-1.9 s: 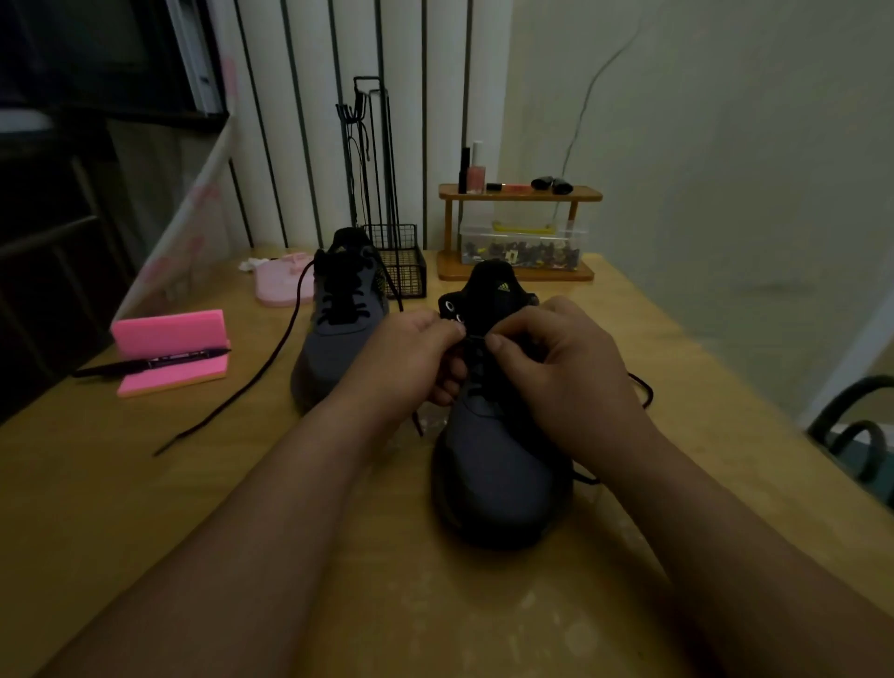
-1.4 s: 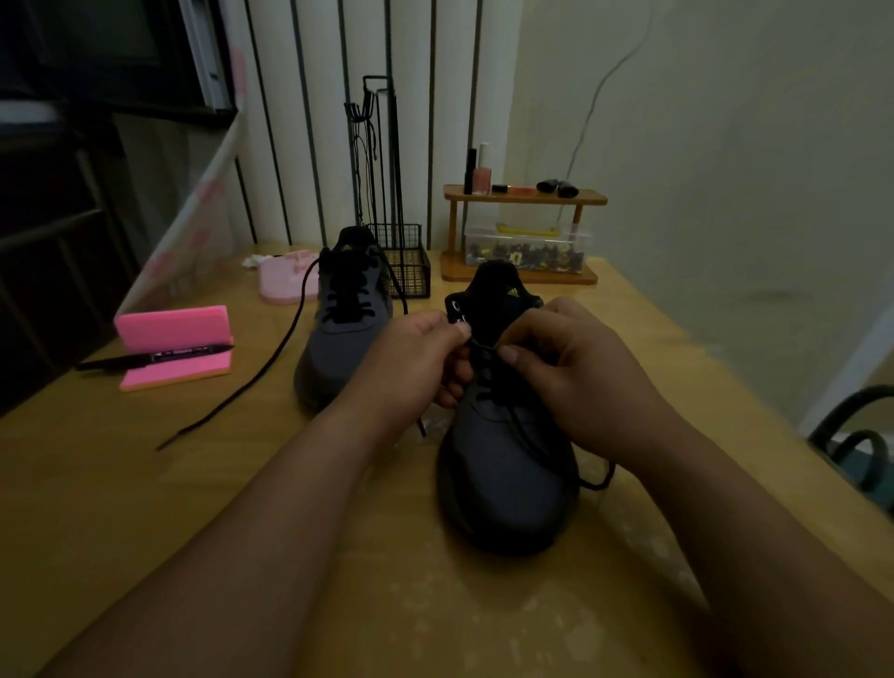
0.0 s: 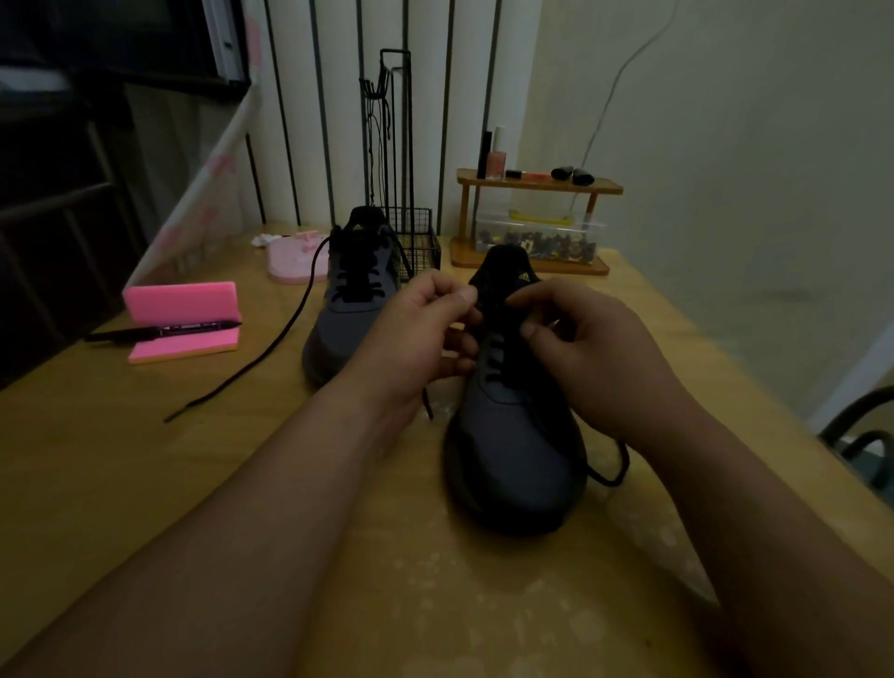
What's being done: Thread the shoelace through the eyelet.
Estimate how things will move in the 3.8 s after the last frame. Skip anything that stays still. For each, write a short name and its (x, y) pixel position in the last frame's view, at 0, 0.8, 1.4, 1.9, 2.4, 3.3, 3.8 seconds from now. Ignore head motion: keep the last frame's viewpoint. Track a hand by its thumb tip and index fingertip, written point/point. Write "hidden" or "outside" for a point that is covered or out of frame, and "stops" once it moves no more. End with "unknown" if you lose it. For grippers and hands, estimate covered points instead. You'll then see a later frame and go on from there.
black shoelace: (511, 361) (520, 356) (519, 353) (520, 355) (570, 319) (528, 369) (534, 362)
dark gray sneaker: (513, 401) (510, 402) (519, 401) (532, 412) (532, 412) (539, 403) (537, 403)
left hand: (468, 295)/(474, 303) (413, 254)/(412, 264) (420, 263)/(430, 277) (427, 298)/(423, 254) (594, 335)/(554, 361) (527, 300)/(527, 340) (527, 292)/(531, 337)
right hand: (526, 322)/(507, 296) (562, 314)/(552, 287) (572, 310)/(560, 296) (560, 346)/(564, 356) (585, 318)/(547, 278) (542, 313)/(534, 328) (577, 278)/(576, 246)

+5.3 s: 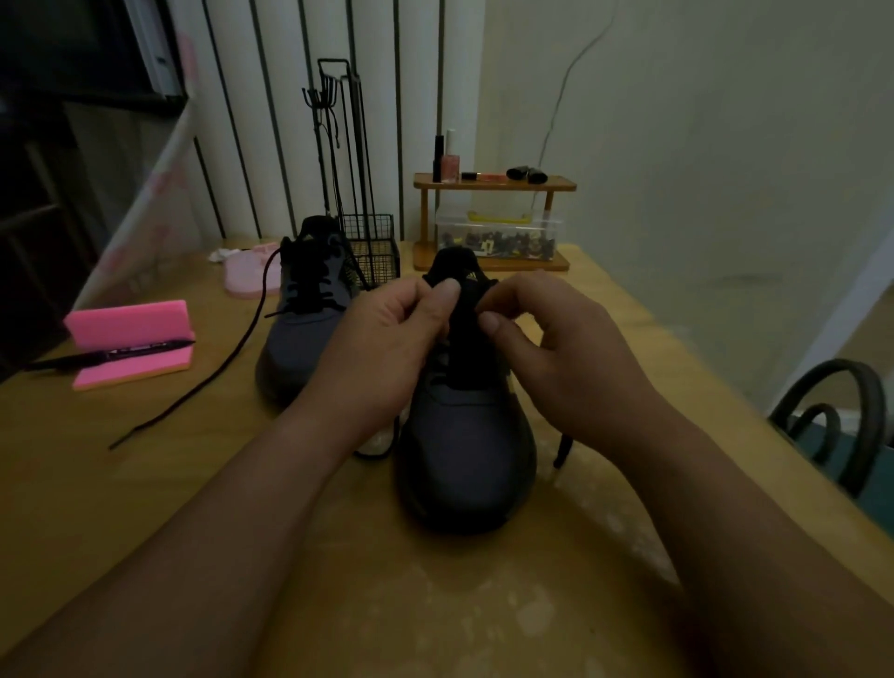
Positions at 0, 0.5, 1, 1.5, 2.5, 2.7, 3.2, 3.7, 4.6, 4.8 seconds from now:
black shoelace: (469, 361) (487, 346) (487, 350) (484, 354) (482, 350) (480, 351) (479, 352) (468, 359) stops
left hand: (451, 282)/(445, 331) (477, 267)/(467, 258) (483, 274)/(475, 283) (458, 257)/(464, 271) (464, 256)/(474, 275) (465, 258)/(478, 275) (466, 256)/(471, 279) (476, 260)/(479, 286) (453, 306)/(455, 293) (457, 315)/(456, 303)
right hand: (488, 318)/(481, 314) (532, 264)/(525, 277) (508, 258)/(505, 272) (501, 262)/(504, 281) (499, 312)/(502, 312) (497, 322)/(499, 323) (481, 317)/(489, 316) (482, 310)/(474, 322) (481, 315)/(471, 333) (481, 316)/(471, 334)

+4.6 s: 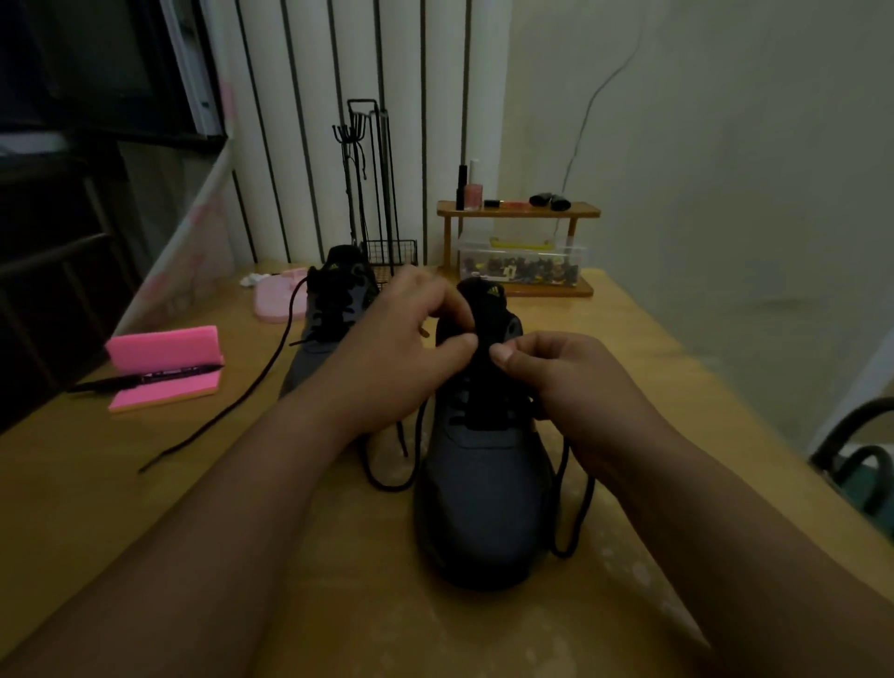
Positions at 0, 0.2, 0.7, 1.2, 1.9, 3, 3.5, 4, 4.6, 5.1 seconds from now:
black shoelace: (489, 391) (488, 393) (483, 378) (484, 375) (477, 384) (476, 391) (469, 390) (412, 429) (458, 434) (478, 398)
left hand: (472, 339)/(474, 327) (476, 348)/(476, 336) (367, 281)/(379, 281) (404, 300)/(409, 334) (420, 331)/(409, 351) (426, 378)/(449, 392) (429, 350)/(430, 371) (448, 335)/(444, 356) (474, 328)/(489, 323) (419, 309)/(437, 303)
right hand: (500, 348)/(491, 366) (500, 349)/(490, 367) (536, 344)/(530, 337) (565, 309)/(557, 305) (547, 323)/(509, 307) (517, 332)/(508, 337) (490, 338)/(488, 359) (441, 379)/(437, 390) (481, 326)/(480, 371) (510, 325)/(498, 323)

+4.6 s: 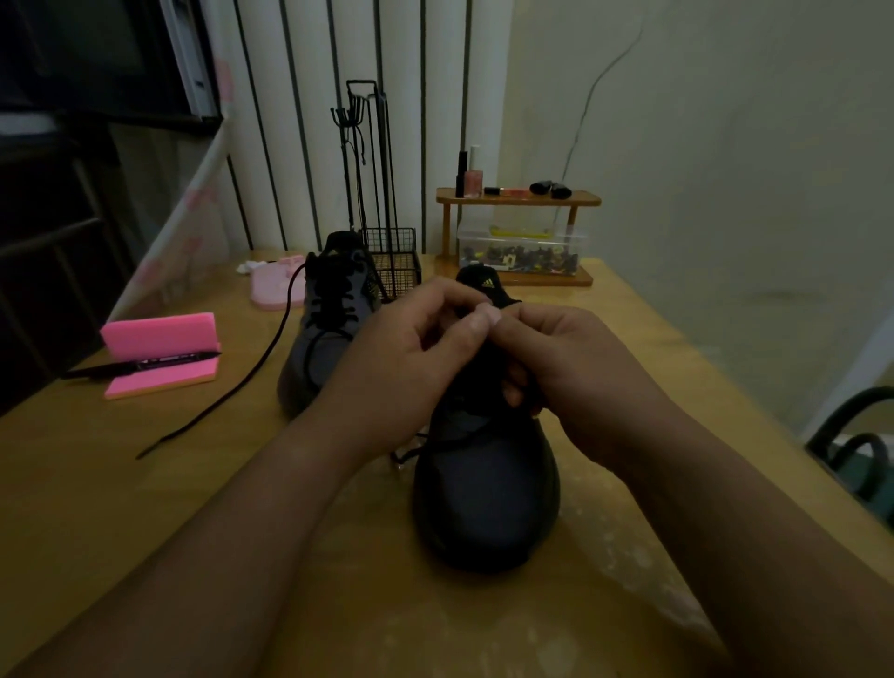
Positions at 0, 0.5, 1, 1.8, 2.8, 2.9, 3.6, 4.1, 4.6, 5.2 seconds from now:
black shoelace: (461, 419) (481, 384) (475, 375) (460, 377) (467, 380) (471, 377) (475, 381) (482, 380) (491, 384) (492, 382)
dark gray sneaker: (485, 426) (487, 426) (488, 427) (482, 426) (479, 427) (479, 427) (481, 430) (493, 434) (499, 435) (500, 436)
left hand: (478, 313)/(493, 308) (422, 294)/(441, 288) (377, 274)/(374, 286) (406, 308)/(394, 331) (455, 298)/(465, 315) (442, 292)/(455, 305) (448, 301)/(460, 313) (437, 296)/(449, 308) (479, 339)/(491, 347) (479, 332)/(486, 339)
right hand: (485, 312)/(484, 356) (514, 311)/(502, 308) (509, 320)/(499, 321) (531, 312)/(518, 315) (544, 266)/(513, 286) (559, 250)/(532, 263) (510, 270)/(494, 301) (526, 270)/(495, 280) (524, 271)/(494, 283) (522, 269)/(490, 289)

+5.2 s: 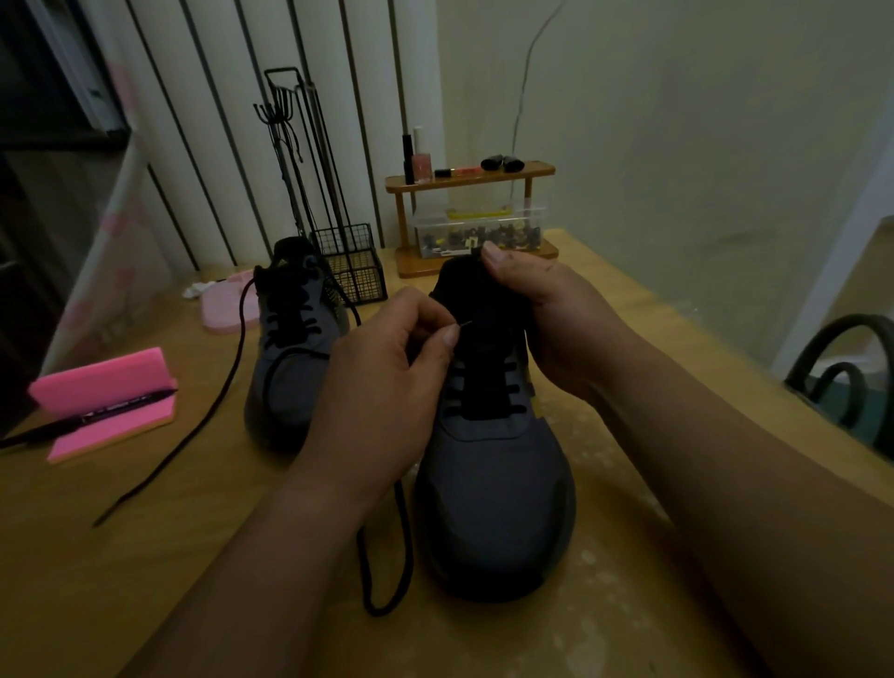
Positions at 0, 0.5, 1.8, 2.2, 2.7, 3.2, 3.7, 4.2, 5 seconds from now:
right hand: (488, 252)/(457, 277) (486, 253)/(459, 281) (480, 256)/(457, 286) (478, 256)/(456, 289) (478, 257)/(457, 291) (477, 256)/(458, 290) (469, 260)/(463, 298) (510, 334)/(510, 332) (501, 327)/(507, 344)

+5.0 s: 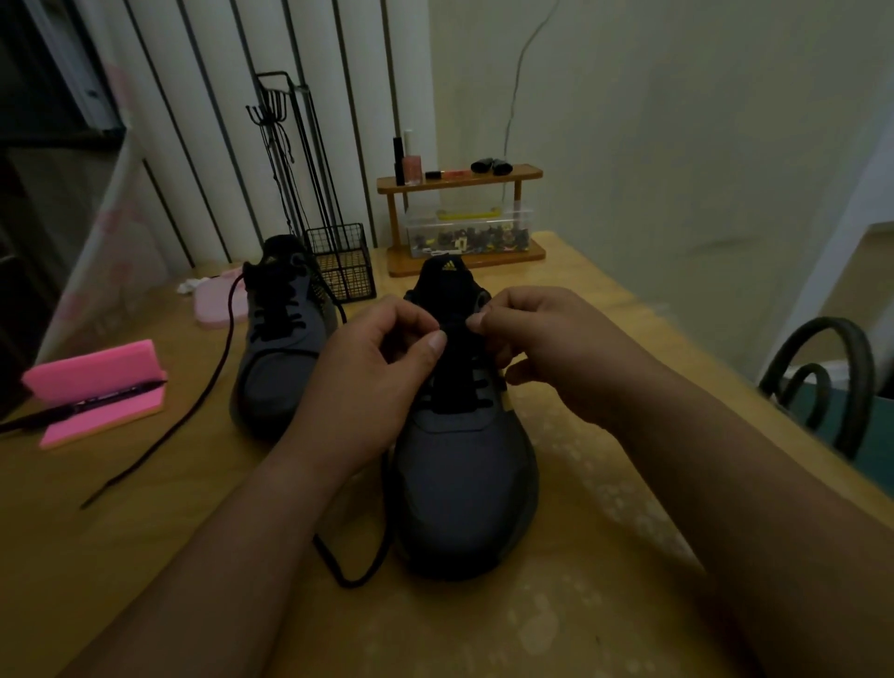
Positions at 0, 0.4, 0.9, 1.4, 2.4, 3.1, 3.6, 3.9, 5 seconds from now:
black shoelace: (453, 372) (459, 362) (455, 362) (458, 361) (464, 354) (467, 357) (465, 373) (464, 361) (464, 377)
left hand: (437, 334)/(440, 334) (406, 320)/(407, 353) (386, 311)/(399, 356) (364, 290)/(391, 345) (386, 315)/(389, 343) (392, 302)/(399, 323) (423, 310)/(426, 323) (418, 311)/(421, 328) (440, 331)/(443, 350)
right hand: (473, 323)/(478, 339) (559, 261)/(570, 266) (522, 277)/(513, 298) (487, 334)/(502, 367) (510, 306)/(524, 327) (507, 305)/(507, 320) (456, 307)/(443, 296) (465, 298)/(467, 248) (457, 295)/(451, 303)

